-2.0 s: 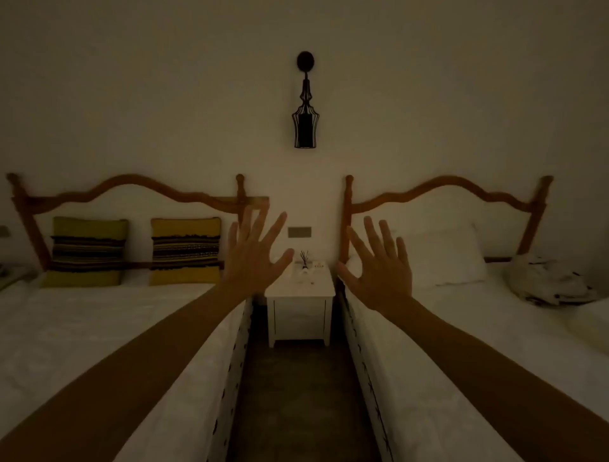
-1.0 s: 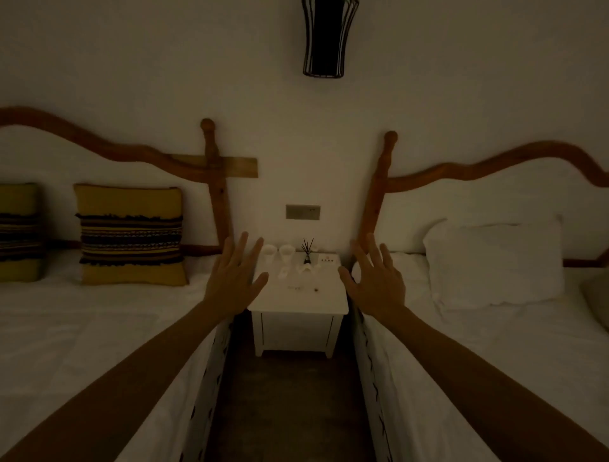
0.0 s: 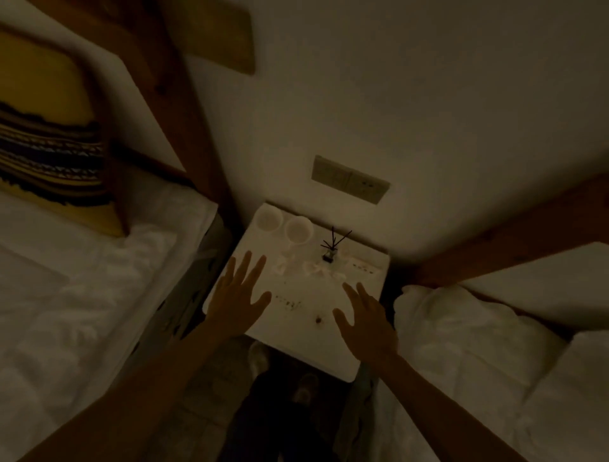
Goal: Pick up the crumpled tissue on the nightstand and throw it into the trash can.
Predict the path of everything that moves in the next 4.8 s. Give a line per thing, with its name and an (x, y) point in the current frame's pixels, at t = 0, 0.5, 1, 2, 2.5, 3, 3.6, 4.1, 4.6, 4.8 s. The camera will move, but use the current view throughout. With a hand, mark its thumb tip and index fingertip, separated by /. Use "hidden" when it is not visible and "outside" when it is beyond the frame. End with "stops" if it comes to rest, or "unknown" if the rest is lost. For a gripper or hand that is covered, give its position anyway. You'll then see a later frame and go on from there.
crumpled white tissue: (281, 265) (281, 265) (229, 299) outside hidden hidden hidden hidden hidden hidden
small crumpled white tissue: (313, 269) (313, 269) (310, 272) outside hidden hidden hidden hidden hidden hidden
left hand: (270, 291)/(258, 252) (291, 278)/(296, 255) (273, 270)/(273, 267) outside unknown
right hand: (336, 310)/(347, 283) (322, 283)/(318, 262) (325, 278)/(320, 270) outside unknown

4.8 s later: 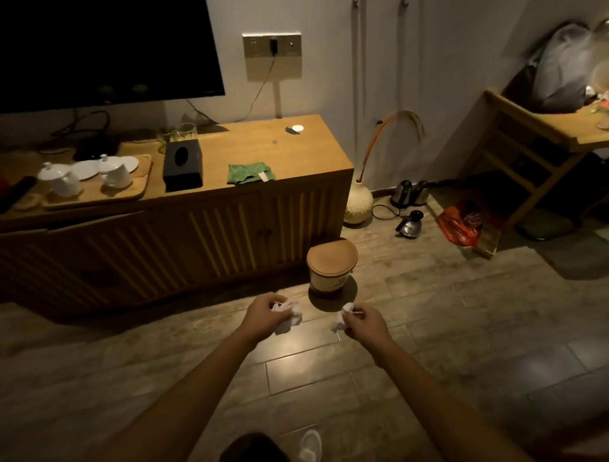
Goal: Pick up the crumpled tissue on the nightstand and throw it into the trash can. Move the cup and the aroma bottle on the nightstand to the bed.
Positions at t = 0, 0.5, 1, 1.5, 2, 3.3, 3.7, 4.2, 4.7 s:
crumpled white tissue: (288, 315) (304, 233) (312, 222) (325, 249) (331, 255) (335, 266) hidden hidden hidden
small crumpled white tissue: (342, 317) (352, 236) (341, 226) (348, 248) (356, 262) (345, 264) hidden hidden hidden
trash can with brown lid: (332, 265) (332, 265) (332, 265) (332, 265) (332, 265) (328, 256) (329, 253) (340, 222) (337, 215)
left hand: (293, 309)/(289, 301) (306, 233)/(304, 227) (312, 222)/(310, 219) (325, 249)/(324, 246) (331, 258)/(331, 253) (333, 263)/(331, 264) (338, 261)/(326, 267) (345, 218)/(326, 220) (389, 208)/(387, 192)
right hand: (344, 311)/(341, 312) (356, 239)/(353, 240) (342, 226)/(341, 225) (351, 247)/(350, 251) (360, 260)/(358, 264) (345, 264)/(345, 264) (348, 262)/(347, 263) (378, 226)/(375, 229) (428, 245)/(433, 253)

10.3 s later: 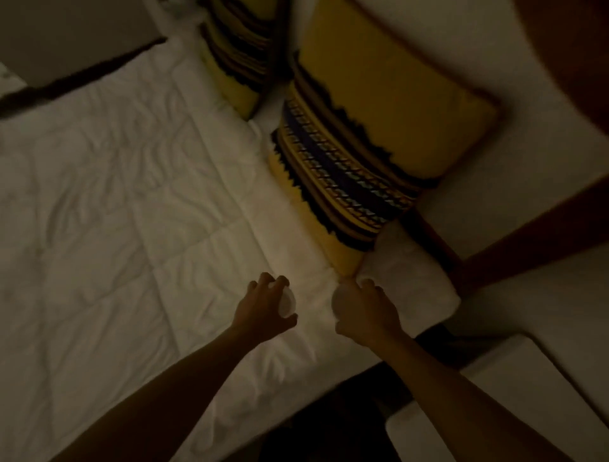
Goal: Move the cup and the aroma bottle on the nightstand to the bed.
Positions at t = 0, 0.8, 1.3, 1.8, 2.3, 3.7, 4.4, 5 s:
white cup: (282, 302) (229, 306) (225, 308) stops
white cup: (345, 302) (255, 291) stops
aroma bottle with reeds: outside outside outside outside outside (569, 435) (241, 273) (115, 343)
small white sign card: outside outside outside outside hidden outside (311, 283) (160, 323)
left hand: (298, 319)/(286, 284) (247, 315)/(231, 287) (250, 319)/(224, 272) (375, 344)/(363, 267) outside (585, 457)/(586, 438) (257, 281)/(251, 256) (124, 350)/(121, 333)
right hand: (333, 326)/(339, 288) (252, 313)/(255, 271) (259, 317)/(273, 258) (412, 355)/(449, 297) outside outside (324, 281)/(313, 269) (161, 320)/(151, 318)

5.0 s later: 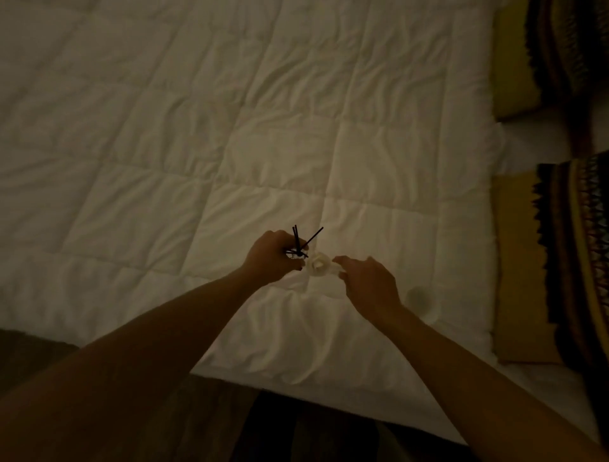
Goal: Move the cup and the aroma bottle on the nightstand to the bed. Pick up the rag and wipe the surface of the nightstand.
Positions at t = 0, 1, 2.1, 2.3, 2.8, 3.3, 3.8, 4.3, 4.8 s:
aroma bottle with reeds: (296, 253) (298, 279) (280, 307) (280, 307) hidden hidden hidden hidden hidden
small white sign card: (339, 268) (334, 287) (320, 308) (320, 308) hidden hidden hidden hidden hidden
left hand: (303, 268)/(305, 249) (303, 297)/(301, 251) unknown
right hand: (346, 269)/(335, 257) (342, 283)/(334, 266) outside unknown

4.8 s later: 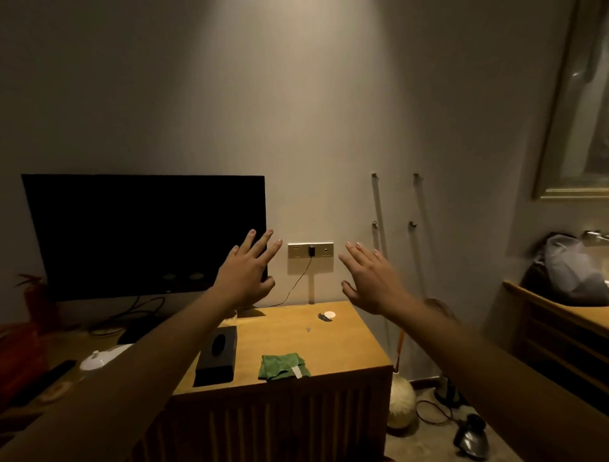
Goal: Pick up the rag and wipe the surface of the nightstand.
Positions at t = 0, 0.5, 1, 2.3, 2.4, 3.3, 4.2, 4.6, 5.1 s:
green rag: (284, 367) (284, 367) (275, 366) (276, 322) (265, 317) outside hidden hidden hidden
left hand: (277, 274)/(280, 236) (274, 327)/(272, 304) (265, 359)/(271, 347) (268, 322)/(265, 324) (256, 313)/(252, 316) outside unknown
right hand: (341, 281)/(341, 250) (316, 330)/(318, 316) (282, 358)/(285, 350) (281, 305)/(278, 311) (271, 299)/(268, 306) outside unknown

